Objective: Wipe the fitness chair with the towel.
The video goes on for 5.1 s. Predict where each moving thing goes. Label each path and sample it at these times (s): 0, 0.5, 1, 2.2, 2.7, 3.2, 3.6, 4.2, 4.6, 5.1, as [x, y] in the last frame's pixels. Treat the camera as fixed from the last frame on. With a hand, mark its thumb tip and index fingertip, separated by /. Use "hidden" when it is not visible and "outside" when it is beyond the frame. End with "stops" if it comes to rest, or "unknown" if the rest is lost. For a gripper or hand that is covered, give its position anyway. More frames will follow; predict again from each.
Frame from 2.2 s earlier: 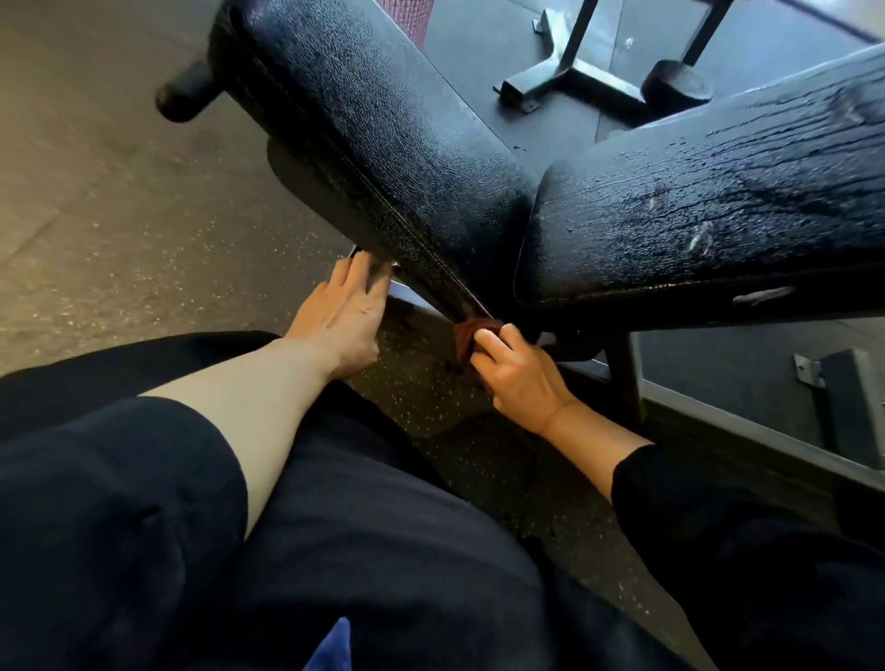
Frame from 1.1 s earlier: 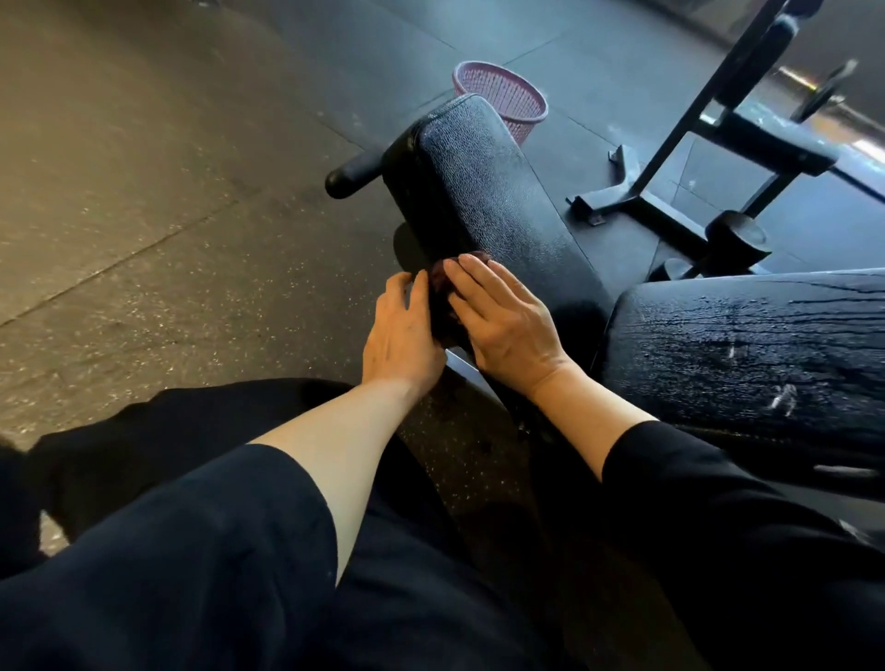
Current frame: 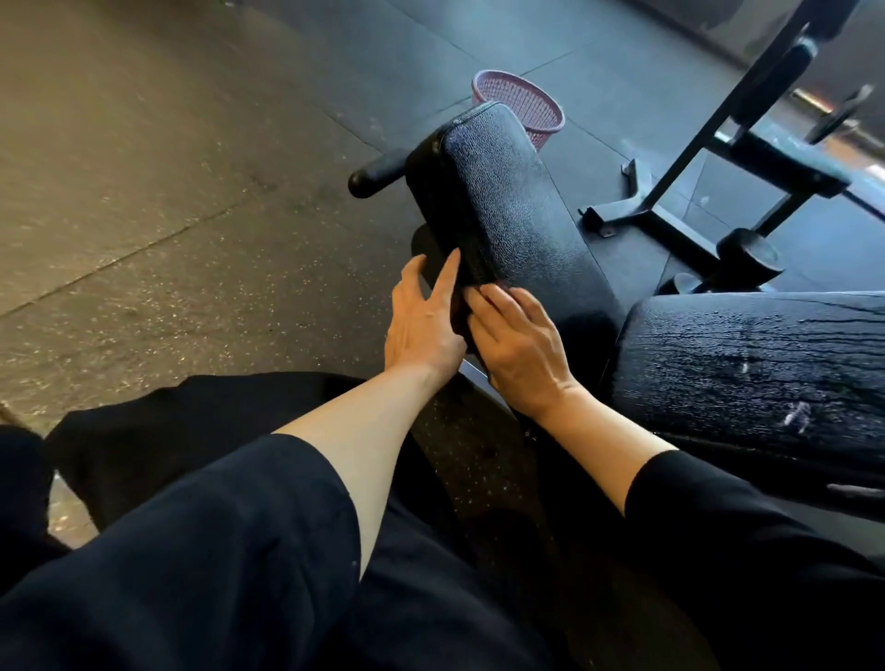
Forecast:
dark red towel: [484, 291] [505, 334] [558, 416] [496, 322] [499, 361] [484, 317] [495, 353] [527, 384] [562, 431] [569, 430]
left hand: [449, 326]/[452, 245] [453, 349]/[458, 273] [463, 380]/[478, 306] [482, 314]/[462, 292] [491, 368]/[491, 343] [495, 334]/[471, 314] [497, 353]/[473, 342] [535, 393]/[525, 379] [561, 438]/[553, 420] [557, 431]/[549, 412]
right hand: [481, 322]/[472, 302] [497, 366]/[488, 349] [554, 449]/[540, 426] [517, 366]/[553, 321] [541, 366]/[547, 334] [545, 361]/[545, 331] [552, 370]/[552, 330] [583, 470]/[586, 417] [595, 496]/[598, 445] [595, 503]/[593, 452]

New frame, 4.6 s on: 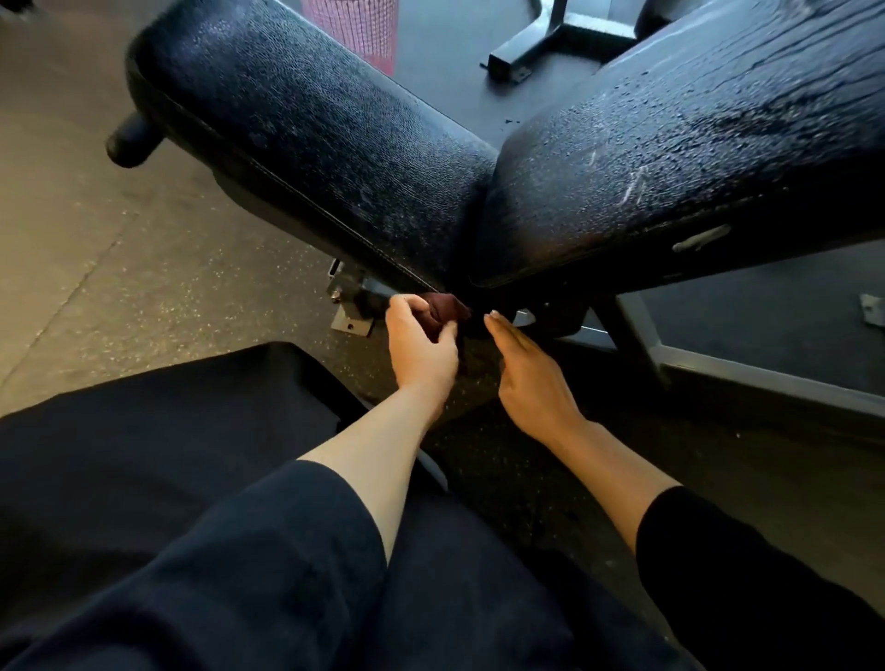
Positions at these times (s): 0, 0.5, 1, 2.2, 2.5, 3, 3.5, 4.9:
dark red towel: [441, 311] [444, 308] [465, 318] [472, 331] [504, 341] [579, 278] [574, 301] [739, 252]
left hand: [445, 318]/[424, 304] [434, 313]/[415, 298] [456, 324]/[438, 305] [366, 336]/[401, 280] [391, 340]/[427, 280] [471, 297]/[496, 216] [475, 293]/[495, 216] [592, 257]/[658, 177]
right hand: [504, 359]/[492, 309] [510, 365]/[494, 317] [527, 362]/[526, 315] [468, 363]/[467, 347] [495, 380]/[493, 360] [564, 310]/[575, 298] [555, 343]/[550, 318] [711, 306]/[750, 260]

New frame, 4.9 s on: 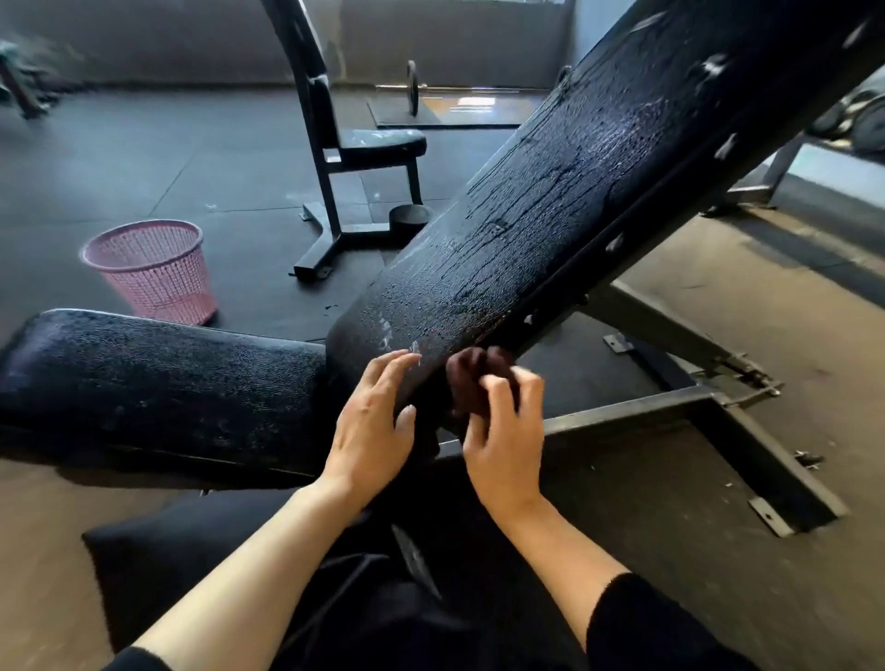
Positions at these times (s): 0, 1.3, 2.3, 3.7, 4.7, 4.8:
dark red towel: [476, 376] [469, 392] [490, 374] [544, 315] [515, 346] [559, 308]
left hand: [405, 410]/[417, 353] [403, 401]/[433, 363] [394, 415]/[438, 362] [433, 389]/[460, 335] [454, 356]/[497, 312] [448, 358]/[491, 314]
right hand: [481, 410]/[481, 380] [461, 376]/[474, 367] [475, 381]/[495, 369] [533, 335]/[556, 313] [520, 342]/[530, 324] [567, 304]/[581, 291]

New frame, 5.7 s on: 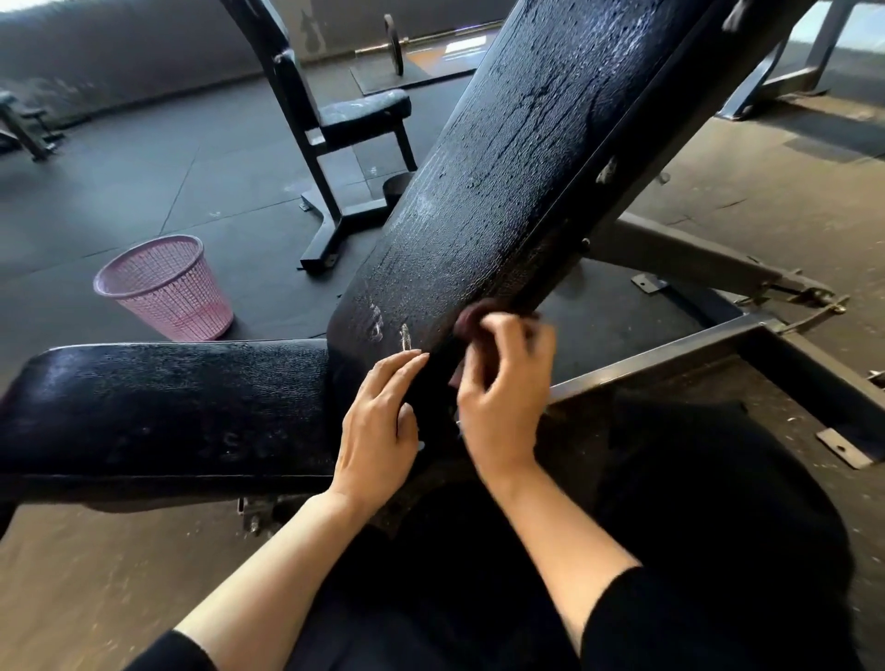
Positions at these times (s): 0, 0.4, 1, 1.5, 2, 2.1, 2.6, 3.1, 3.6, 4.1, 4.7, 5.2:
dark red towel: [480, 329] [502, 290] [537, 284] [499, 316] [478, 328] [450, 377] [478, 335] [576, 168] [574, 261] [626, 164] [591, 231] [706, 71]
left hand: [397, 416]/[421, 353] [407, 415]/[422, 351] [425, 383]/[435, 321] [430, 399]/[437, 333] [400, 415]/[414, 353] [396, 421]/[411, 356] [396, 373]/[423, 310] [506, 227]/[542, 149] [537, 214]/[576, 156] [540, 182]/[583, 145] [561, 167]/[597, 118] [633, 61]/outside
right hand: [477, 347]/[474, 326] [469, 310]/[492, 326] [527, 307]/[538, 276] [486, 333]/[494, 306] [484, 346]/[486, 313] [454, 399]/[444, 369] [496, 332]/[497, 301] [586, 184]/[588, 145] [572, 267]/[574, 222] [627, 167]/[641, 136] [590, 233]/[593, 197] [717, 78]/[733, 21]

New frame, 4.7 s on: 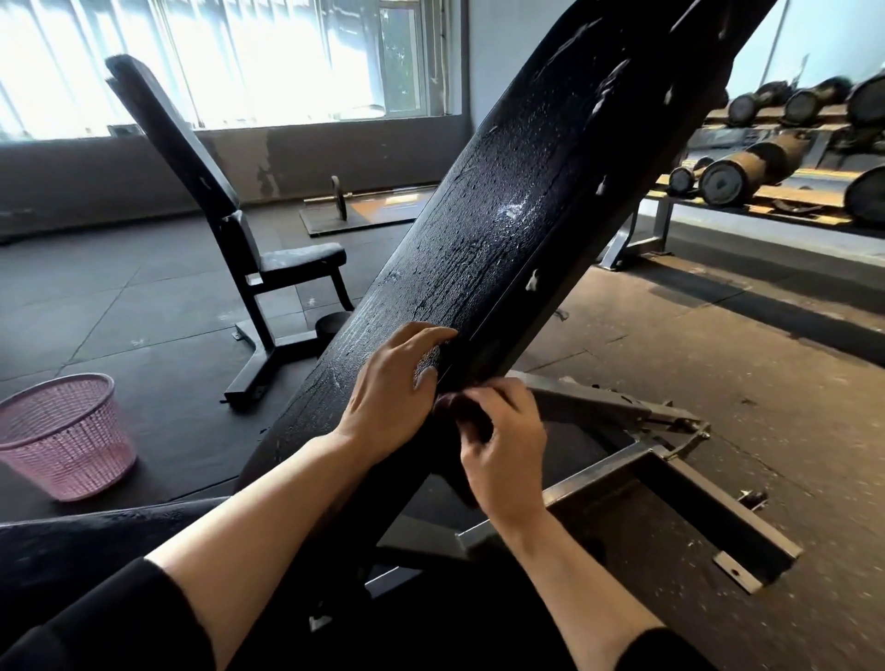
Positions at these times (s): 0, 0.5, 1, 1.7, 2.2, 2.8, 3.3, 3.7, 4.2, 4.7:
dark red towel: [460, 418] [522, 314] [562, 256] [554, 286] [561, 277] [557, 264] [596, 205] [631, 182] [666, 105] [649, 130]
left hand: [430, 373]/[456, 335] [474, 303]/[496, 256] [483, 328]/[503, 259] [481, 319]/[501, 271] [503, 272]/[521, 238] [526, 247]/[553, 208] [550, 196]/[579, 152] [569, 177]/[598, 129] [606, 139]/[631, 84] [607, 142]/[632, 87]
right hand: [461, 418]/[458, 393] [531, 317]/[531, 287] [558, 261]/[576, 233] [528, 303]/[534, 272] [550, 296]/[547, 262] [551, 282]/[562, 251] [602, 205]/[618, 170] [639, 169]/[660, 132] [665, 119]/[687, 78] [657, 124]/[671, 82]

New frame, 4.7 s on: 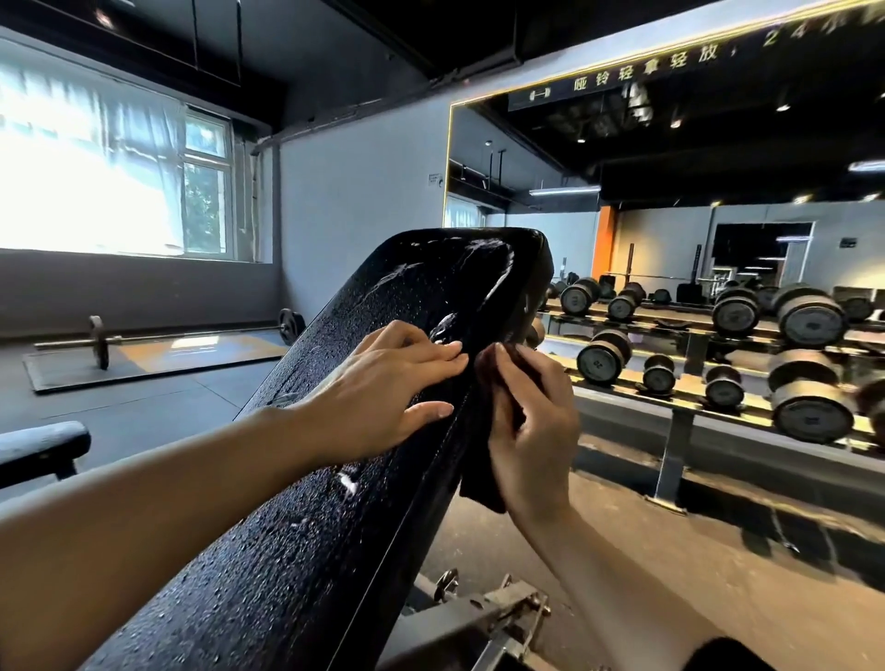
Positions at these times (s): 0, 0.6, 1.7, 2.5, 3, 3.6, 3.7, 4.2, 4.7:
dark red towel: [489, 387] [556, 312] [538, 288] [544, 274] [525, 311] [532, 314] [516, 362] [507, 366] [498, 372]
left hand: [457, 407]/[469, 347] [469, 398]/[484, 331] [492, 377]/[504, 310] [501, 377]/[506, 315] [492, 374]/[503, 313] [489, 373]/[503, 307] [496, 370]/[503, 306] [437, 447]/[444, 372] [445, 467]/[446, 394]
right hand: [496, 382]/[503, 348] [570, 292]/[590, 256] [549, 287]/[554, 248] [531, 270]/[538, 247] [514, 324]/[527, 285] [518, 337]/[522, 290] [503, 371]/[506, 324] [496, 374]/[492, 352] [492, 378]/[502, 337]

